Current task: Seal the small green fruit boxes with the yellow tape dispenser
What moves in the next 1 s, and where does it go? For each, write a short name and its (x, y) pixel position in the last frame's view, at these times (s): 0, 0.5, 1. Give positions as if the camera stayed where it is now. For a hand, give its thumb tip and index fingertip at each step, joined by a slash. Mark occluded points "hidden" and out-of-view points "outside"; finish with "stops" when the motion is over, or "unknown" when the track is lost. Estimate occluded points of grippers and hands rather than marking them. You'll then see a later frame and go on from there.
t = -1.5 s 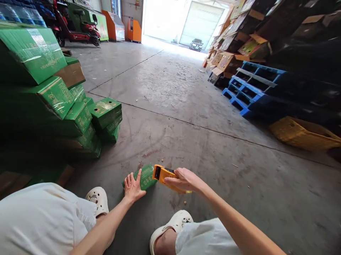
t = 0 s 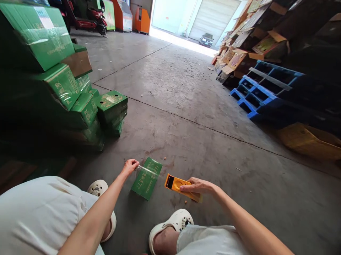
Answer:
yellow tape dispenser: (182, 188) (175, 188) hidden
right hand: (179, 189)/(188, 195) (171, 187)/(180, 193) unknown

